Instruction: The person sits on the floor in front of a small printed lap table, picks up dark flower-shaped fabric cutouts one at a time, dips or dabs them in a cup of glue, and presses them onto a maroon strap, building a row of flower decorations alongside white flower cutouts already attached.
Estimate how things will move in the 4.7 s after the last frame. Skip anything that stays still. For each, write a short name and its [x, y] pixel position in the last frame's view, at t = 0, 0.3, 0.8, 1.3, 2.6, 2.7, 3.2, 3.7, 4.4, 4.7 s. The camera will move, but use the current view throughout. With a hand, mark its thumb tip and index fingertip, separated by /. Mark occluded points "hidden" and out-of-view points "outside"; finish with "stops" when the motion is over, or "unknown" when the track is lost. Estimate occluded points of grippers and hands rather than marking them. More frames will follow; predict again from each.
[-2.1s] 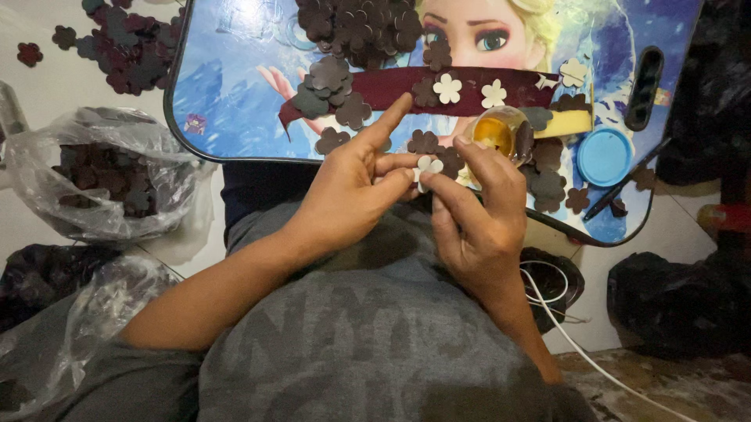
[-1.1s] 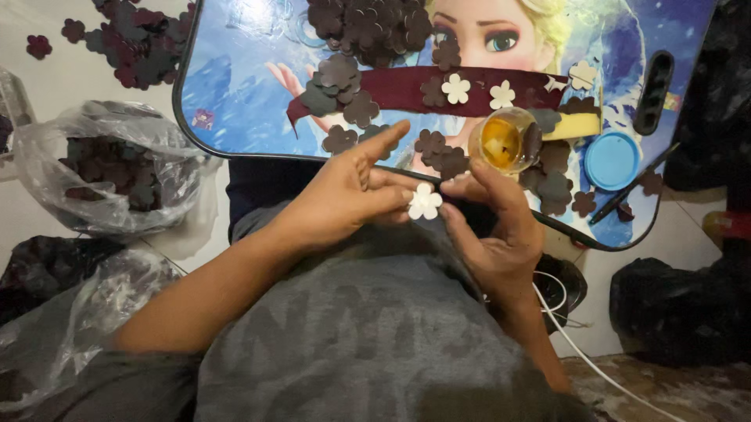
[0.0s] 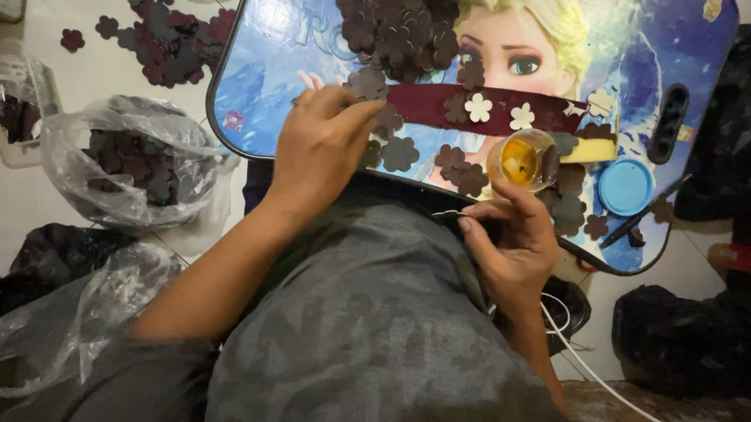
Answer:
small flower cutout, brown with white back: [448, 215] [443, 218] [450, 220] [451, 206] [444, 195] stops
larger dark flower cutout: hidden hidden [428, 157] [442, 201] stops
left hand: [371, 125]/[377, 105] [391, 115]/[390, 108] [414, 149]/[425, 124] [424, 193]/[441, 158] [434, 196]/[439, 150] [431, 197]/[438, 150] [434, 199]/[436, 147] [432, 199]/[432, 150] [431, 202]/[429, 148] [423, 183]/[427, 149]
right hand: [465, 222]/[500, 180] [458, 226]/[488, 184] [470, 226]/[498, 176] [475, 207]/[501, 160] [461, 200]/[496, 155] [467, 200]/[502, 155] [461, 203]/[493, 154] stops

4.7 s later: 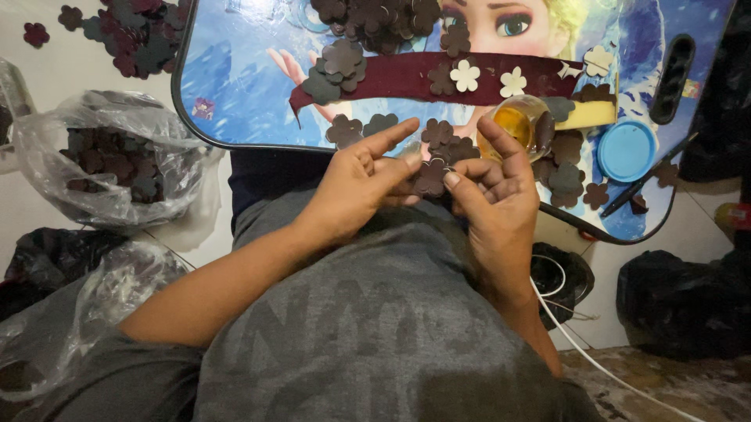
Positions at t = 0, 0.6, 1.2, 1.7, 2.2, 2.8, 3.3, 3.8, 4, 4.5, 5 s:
left hand: [412, 161]/[416, 125] [422, 185]/[413, 119] [421, 191]/[409, 108] [421, 185]/[405, 100] [419, 177]/[407, 108] [416, 175]/[407, 109] [416, 175]/[411, 113] [417, 180]/[409, 112] [417, 181]/[409, 111] [416, 177]/[408, 114] [417, 179]/[410, 119]
right hand: [450, 177]/[485, 122] [450, 177]/[483, 124] [438, 178]/[472, 122] [442, 178]/[474, 126] [452, 172]/[485, 116] [432, 191]/[476, 120] [427, 192]/[475, 118] [435, 187]/[470, 126] [435, 186]/[468, 126] [461, 169]/[484, 117] [457, 169]/[481, 119]

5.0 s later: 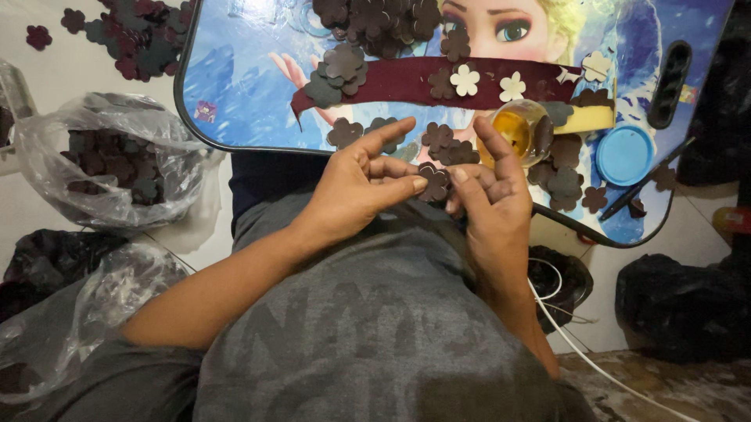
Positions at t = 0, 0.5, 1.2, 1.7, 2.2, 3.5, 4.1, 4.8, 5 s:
small flower cutout, brown with white back: [465, 80] [465, 80] [465, 80] [465, 80] [465, 80] [465, 78] [441, 106] [448, 112] [448, 138]
left hand: [417, 182]/[410, 123] [416, 181]/[410, 124] [419, 189]/[413, 117] [366, 74]/[345, 9] [368, 49]/[364, 30] [456, 78]/[462, 60] [437, 123]/[442, 102] [433, 106]/[435, 108] [435, 140]/[442, 100]
right hand: [457, 172]/[481, 123] [438, 187]/[472, 127] [447, 185]/[480, 126] [460, 185]/[505, 127] [493, 158]/[528, 136] [469, 183]/[511, 163] [484, 195]/[509, 180] [499, 196]/[503, 173] [494, 198]/[497, 171]

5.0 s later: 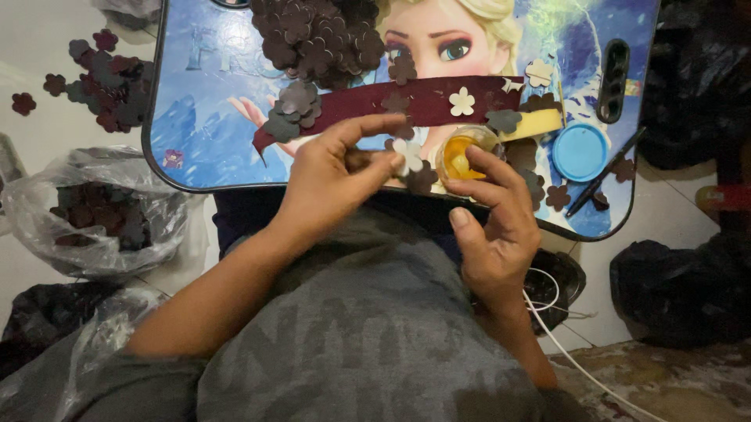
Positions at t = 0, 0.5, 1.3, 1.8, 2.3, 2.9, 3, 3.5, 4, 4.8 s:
small flower cutout, brown with white back: [406, 156] [414, 183] [405, 187] [400, 214] [403, 197] [398, 200] [396, 202] [392, 208] [380, 210] [373, 208]
left hand: [395, 159]/[397, 121] [398, 180]/[389, 106] [390, 181]/[375, 104] [387, 204]/[388, 139] [319, 114]/[310, 103] [306, 120]/[298, 97] [300, 109]/[298, 91] [274, 101]/[255, 51] [258, 107]/[256, 86] [296, 134]/[275, 121]
right hand: [455, 209]/[455, 182] [436, 206]/[418, 183] [458, 219]/[439, 201] [418, 216]/[446, 164] [423, 207]/[448, 158] [416, 209]/[438, 161] [415, 211]/[436, 161] [411, 212]/[431, 161] [400, 217]/[417, 163] [394, 214]/[404, 159]

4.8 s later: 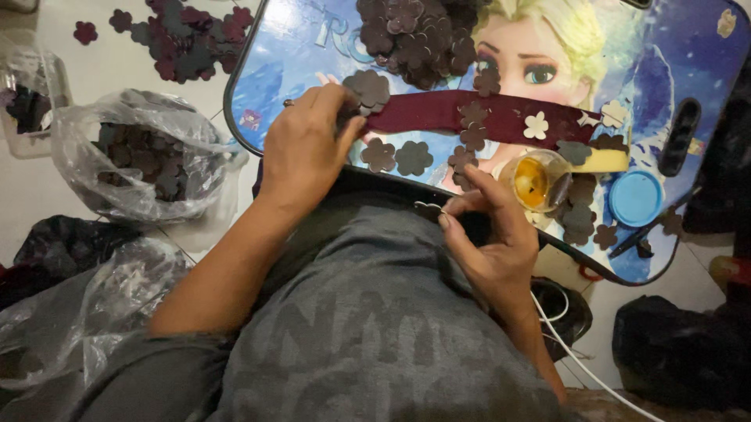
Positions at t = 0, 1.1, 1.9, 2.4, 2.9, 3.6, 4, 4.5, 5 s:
small flower cutout, brown with white back: [428, 209] [386, 117] [492, 209] [491, 211] [465, 218] [457, 208] stops
larger dark flower cutout: hidden [320, 75] [449, 184] [456, 199] [455, 206] [449, 205] stops
left hand: [364, 121]/[348, 104] [296, 76]/[293, 46] [444, 181]/[440, 129] [442, 185]/[448, 133] [442, 192]/[445, 139] [437, 189]/[443, 140] [435, 183]/[443, 139] [441, 199]/[434, 134] [441, 200]/[434, 136]
right hand: [444, 219]/[471, 168] [402, 119]/[436, 47] [511, 216]/[571, 159] [516, 212]/[569, 163] [488, 219]/[538, 165] [480, 209]/[527, 160] [476, 207]/[528, 158] [480, 205]/[528, 159] [466, 213]/[507, 160]

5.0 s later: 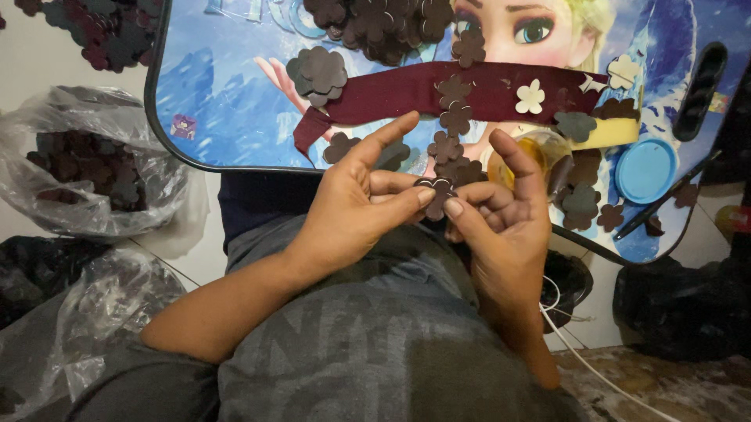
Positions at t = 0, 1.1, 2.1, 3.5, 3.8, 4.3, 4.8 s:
small flower cutout, brown with white back: [439, 196] [440, 199] [448, 198] [443, 193] [441, 194] [474, 240] [578, 214]
larger dark flower cutout: [434, 195] [436, 199] [443, 196] [439, 193] [434, 193] [422, 193] [281, 118]
left hand: [424, 196]/[412, 116] [427, 194]/[415, 109] [422, 200]/[407, 111] [418, 195]/[404, 116] [422, 193]/[410, 116] [405, 176]/[389, 106] [267, 102]/[245, 56]
right hand: [453, 204]/[498, 138] [446, 211]/[497, 142] [458, 211]/[501, 140] [443, 209]/[539, 164] [440, 205]/[521, 165] [498, 242]/[612, 213] [597, 216]/[713, 192]

